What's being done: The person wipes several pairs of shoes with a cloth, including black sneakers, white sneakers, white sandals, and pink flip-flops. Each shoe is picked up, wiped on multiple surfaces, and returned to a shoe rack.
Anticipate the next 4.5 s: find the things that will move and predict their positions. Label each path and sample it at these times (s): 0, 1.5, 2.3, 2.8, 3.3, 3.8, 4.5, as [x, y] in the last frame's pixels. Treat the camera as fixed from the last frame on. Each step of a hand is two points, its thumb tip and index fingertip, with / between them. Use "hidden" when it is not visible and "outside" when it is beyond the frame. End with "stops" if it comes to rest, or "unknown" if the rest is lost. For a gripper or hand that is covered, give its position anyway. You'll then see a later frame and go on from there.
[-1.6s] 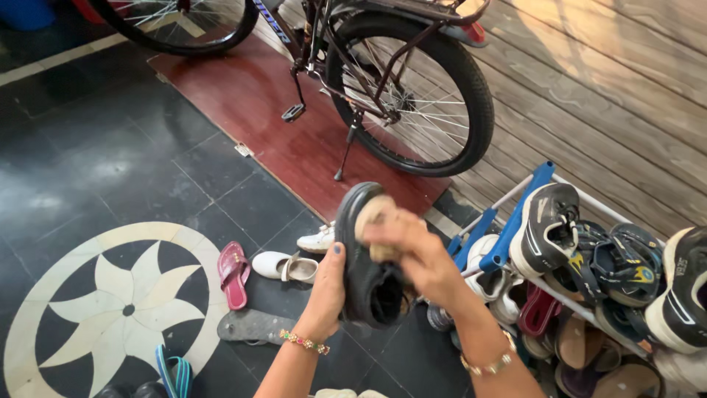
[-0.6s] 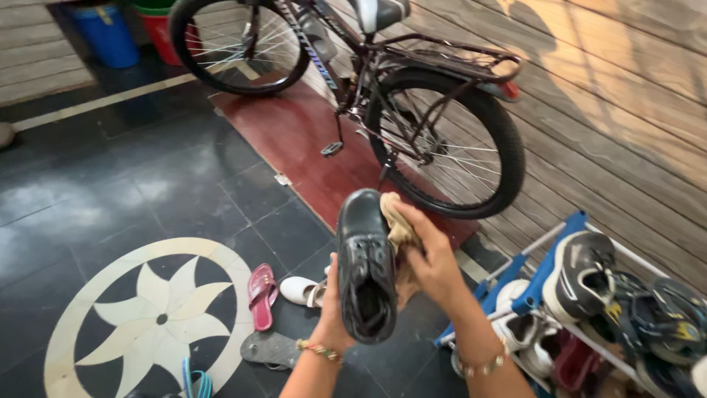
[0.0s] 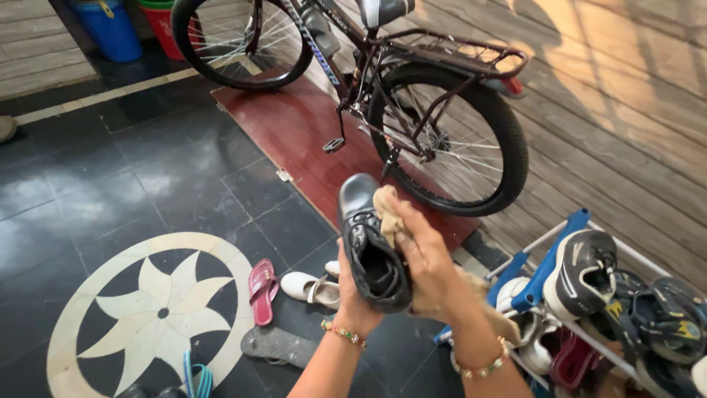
black lace-up leather shoe: [371, 243] [390, 243] [361, 232] [379, 231] [407, 275] [395, 256] [417, 266]
beige cloth: [390, 219] [409, 313] [411, 290] [405, 228] [400, 208] [398, 219] [420, 199]
left hand: [341, 239]/[382, 227] [372, 243]/[371, 225] [338, 228]/[334, 212] [369, 230]/[353, 205] [398, 247]/[383, 214] [383, 243]/[371, 214] [406, 258]/[392, 225]
right hand: [397, 233]/[389, 197] [417, 291]/[414, 286] [449, 288]/[420, 271] [416, 249]/[402, 212] [406, 230]/[401, 191] [417, 242]/[404, 206] [429, 221]/[411, 187]

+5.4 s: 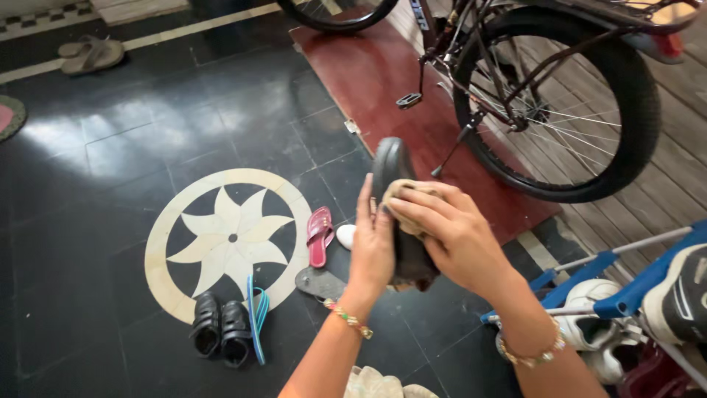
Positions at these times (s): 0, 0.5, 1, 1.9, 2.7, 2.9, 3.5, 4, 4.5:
black lace-up leather shoe: [398, 227] [455, 239] [455, 253] [444, 229] [427, 215] [436, 212] [461, 211] [442, 216] [523, 264]
beige cloth: [411, 205] [491, 182] [501, 192] [487, 212] [487, 253] [462, 308] [488, 286] [479, 278] outside
left hand: [386, 207]/[372, 176] [426, 222]/[448, 216] [433, 226]/[469, 240] [418, 216]/[460, 223] [403, 209]/[438, 205] [417, 214]/[429, 206] [453, 205]/[442, 181] [421, 204]/[457, 202] [505, 249]/[529, 256]
right hand: [430, 229]/[395, 200] [507, 211]/[493, 167] [505, 225]/[504, 182] [494, 238]/[493, 207] [497, 267]/[494, 234] [488, 282]/[481, 253] [500, 283]/[501, 249] [478, 297]/[468, 282] [573, 368]/[589, 317]

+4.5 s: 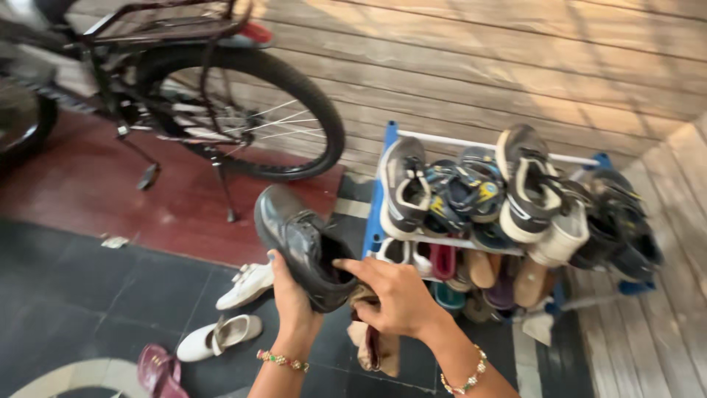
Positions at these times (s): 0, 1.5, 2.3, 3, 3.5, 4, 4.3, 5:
black lace-up leather shoe: [306, 245] [431, 175] stops
beige cloth: [373, 335] [444, 266] [264, 264] [251, 316] [272, 333] [282, 342] [255, 354] [273, 340]
white single-strap shoe: [219, 337] [219, 337] [219, 337] [219, 337] [219, 337] [224, 332] [213, 337] [228, 301]
left hand: [272, 255]/[300, 239] [411, 233]/[404, 199] [301, 313]/[284, 281] [218, 348]/[197, 329] [269, 367]/[253, 351] [264, 362]/[250, 356] [234, 365]/[227, 371] [219, 319]/[240, 303]
right hand: [360, 306]/[340, 263] [440, 232]/[452, 219] [262, 283]/[267, 256] [249, 307]/[261, 287] [274, 331]/[274, 315] [255, 334]/[257, 329] [245, 339]/[250, 330] [274, 321]/[276, 320]

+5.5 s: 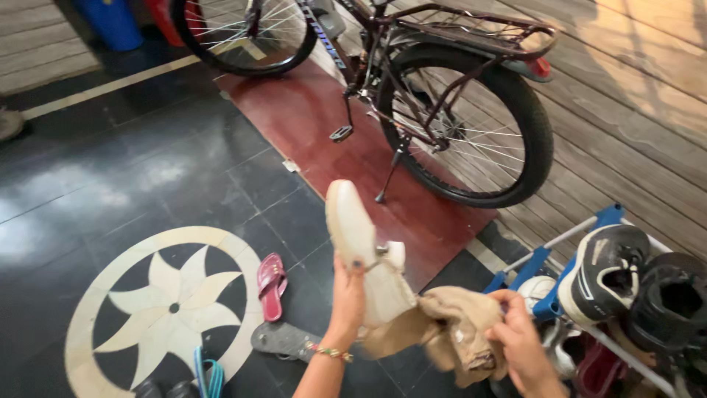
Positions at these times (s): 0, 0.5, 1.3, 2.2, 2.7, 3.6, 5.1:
beige cloth: [453, 329] [483, 248] [452, 242] [427, 333] [431, 285] [417, 292] [416, 205]
white single-strap shoe: [368, 256] [405, 251] [421, 287] [355, 249] [340, 259] [339, 240] [399, 287]
left hand: [357, 261]/[347, 244] [388, 253]/[381, 223] [391, 273]/[425, 281] [326, 254]/[364, 235] [328, 274]/[364, 248] [321, 261]/[360, 243] [372, 264]/[416, 283]
right hand: [489, 325]/[494, 292] [489, 262]/[527, 228] [466, 274]/[449, 237] [437, 311]/[420, 273] [383, 325]/[358, 309] [378, 306]/[363, 291] [419, 220]/[413, 185]

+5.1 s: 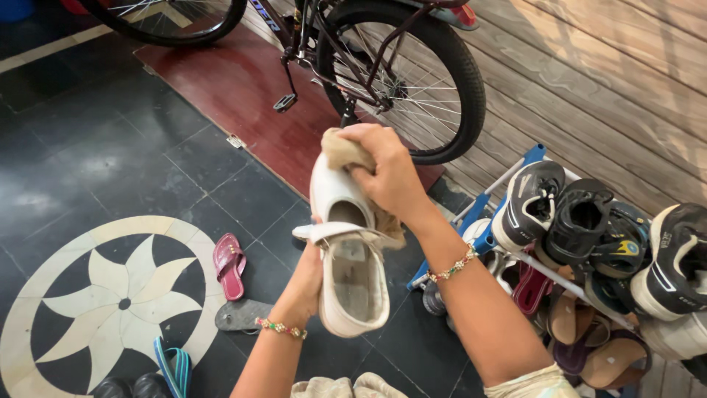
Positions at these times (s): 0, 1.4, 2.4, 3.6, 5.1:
beige cloth: [348, 155] [338, 183] [361, 258] [408, 274] [456, 229]
white single-strap shoe: [347, 241] [349, 259] [327, 218] [332, 231] [355, 228]
left hand: [315, 221]/[362, 235] [321, 239]/[354, 245] [300, 214]/[336, 207] [309, 225]/[317, 206] [330, 217]/[339, 202]
right hand: [353, 170]/[342, 135] [359, 194]/[331, 172] [381, 272]/[366, 244] [423, 259]/[401, 244] [465, 199]/[473, 172]

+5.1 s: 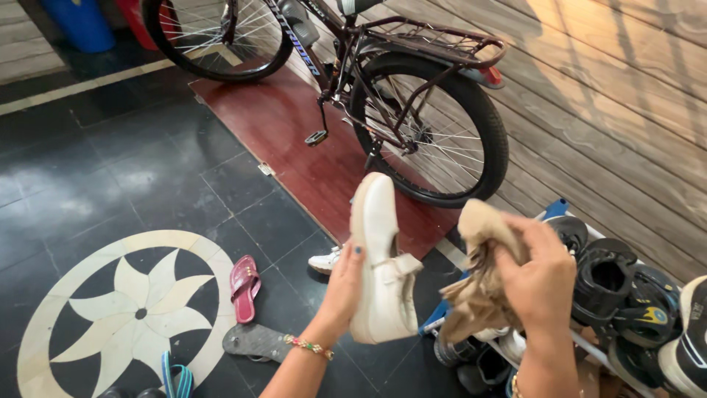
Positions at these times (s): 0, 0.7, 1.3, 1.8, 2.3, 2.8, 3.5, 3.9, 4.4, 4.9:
beige cloth: [484, 271] [386, 236] [392, 193] [419, 190] [394, 200] [384, 243] [399, 288] [345, 278] [443, 340] outside
white single-strap shoe: [381, 260] [372, 273] [376, 278] [387, 289] [374, 282] [352, 272] [340, 235] [329, 232] [351, 228] [539, 276]
left hand: [359, 246]/[367, 233] [354, 262]/[363, 243] [353, 266]/[367, 254] [360, 271]/[390, 273] [344, 260]/[386, 274] [324, 256]/[374, 272] [313, 230]/[350, 216] [308, 242]/[336, 223] [325, 237]/[344, 220] [502, 268]/[518, 269]
right hand: [494, 242]/[503, 217] [409, 254]/[379, 238] [409, 222]/[384, 193] [436, 209]/[417, 174] [410, 217]/[391, 191] [403, 256]/[380, 235] [411, 269]/[408, 237] [356, 305]/[343, 290] [438, 335]/[414, 264] outside/[584, 396]

